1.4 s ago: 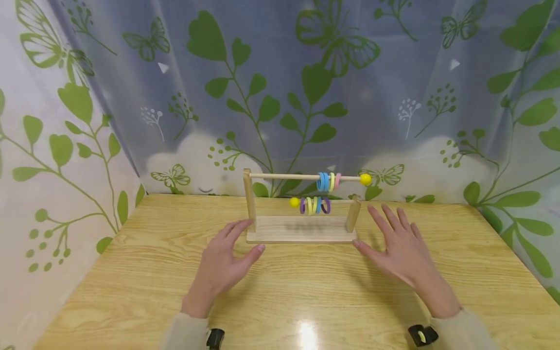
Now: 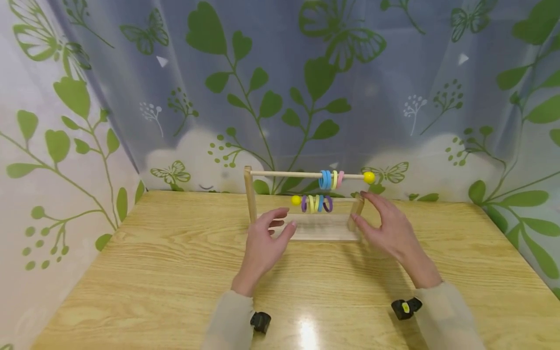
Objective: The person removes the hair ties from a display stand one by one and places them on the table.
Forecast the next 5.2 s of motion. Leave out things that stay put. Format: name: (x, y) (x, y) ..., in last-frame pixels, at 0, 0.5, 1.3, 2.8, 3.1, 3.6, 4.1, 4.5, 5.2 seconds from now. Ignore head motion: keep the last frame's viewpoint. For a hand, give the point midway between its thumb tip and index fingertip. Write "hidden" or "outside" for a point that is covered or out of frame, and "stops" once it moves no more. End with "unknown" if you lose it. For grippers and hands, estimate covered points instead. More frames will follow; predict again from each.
purple hair tie: (304, 204) (304, 204) (304, 204) (304, 203) (304, 204) (303, 203) (300, 201) (297, 201) (292, 200)
left hand: (293, 215) (299, 211) (304, 208) (303, 207) (303, 207) (302, 206) (300, 204) (297, 203) (294, 203)

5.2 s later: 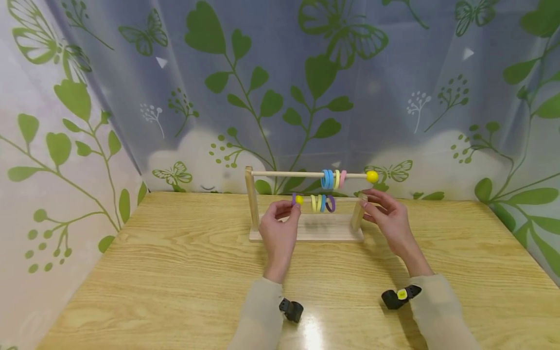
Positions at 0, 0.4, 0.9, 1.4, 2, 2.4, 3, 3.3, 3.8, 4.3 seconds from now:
purple hair tie: (294, 200) (291, 201) (287, 205) (284, 212) (286, 227) (288, 234) (287, 245) (286, 248) (280, 253) (273, 254)
left hand: (295, 203) (290, 202) (284, 204) (280, 208) (281, 221) (283, 228) (283, 238) (282, 241) (277, 244) (271, 246)

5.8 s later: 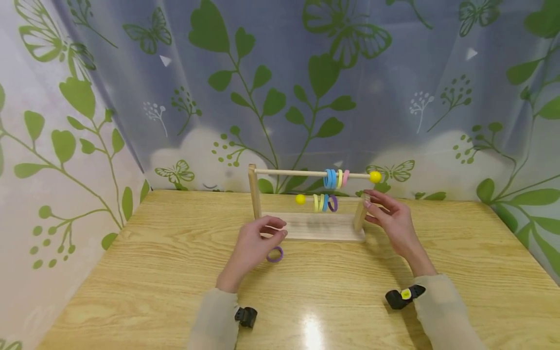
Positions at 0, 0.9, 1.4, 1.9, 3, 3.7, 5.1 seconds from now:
yellow hair tie: (316, 203) (316, 203) (316, 203) (316, 203) (316, 202) (309, 202) (302, 198)
left hand: (286, 227) (304, 215) (309, 212) (313, 209) (316, 207) (310, 206) (301, 201)

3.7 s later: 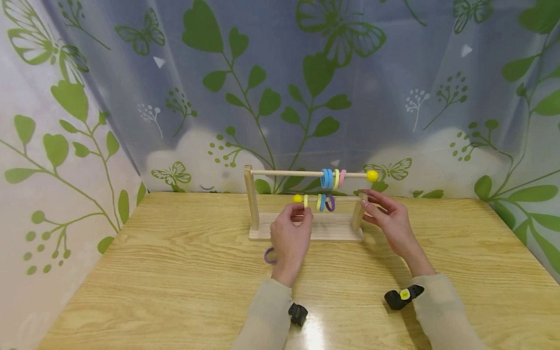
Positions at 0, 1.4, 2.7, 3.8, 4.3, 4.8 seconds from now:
yellow hair tie: (306, 202) (299, 198) (283, 202) (287, 225) (290, 236) (289, 243)
left hand: (307, 206) (298, 201) (278, 202) (282, 221) (283, 230) (284, 236)

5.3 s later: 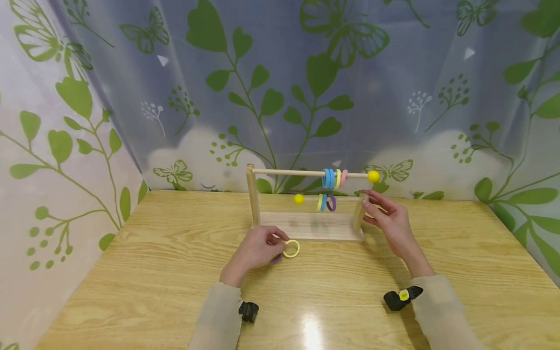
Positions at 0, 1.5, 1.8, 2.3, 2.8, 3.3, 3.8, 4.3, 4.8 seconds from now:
left hand: (287, 240) (295, 221) (302, 218) (309, 212) (314, 208) (318, 206) stops

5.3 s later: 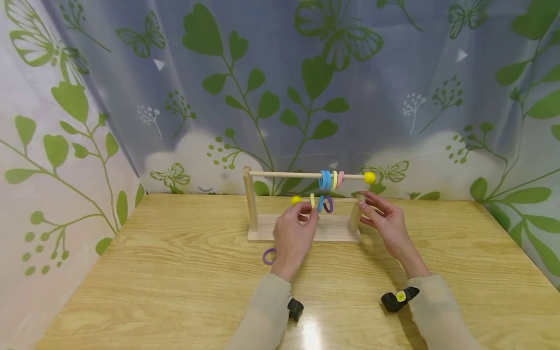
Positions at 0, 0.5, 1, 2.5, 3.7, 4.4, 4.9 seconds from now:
yellow hair tie: (312, 201) (309, 201) (304, 200) (297, 200) (282, 200) (281, 206) (284, 215)
left hand: (313, 207) (309, 207) (304, 206) (294, 203) (277, 200) (274, 206) (276, 212)

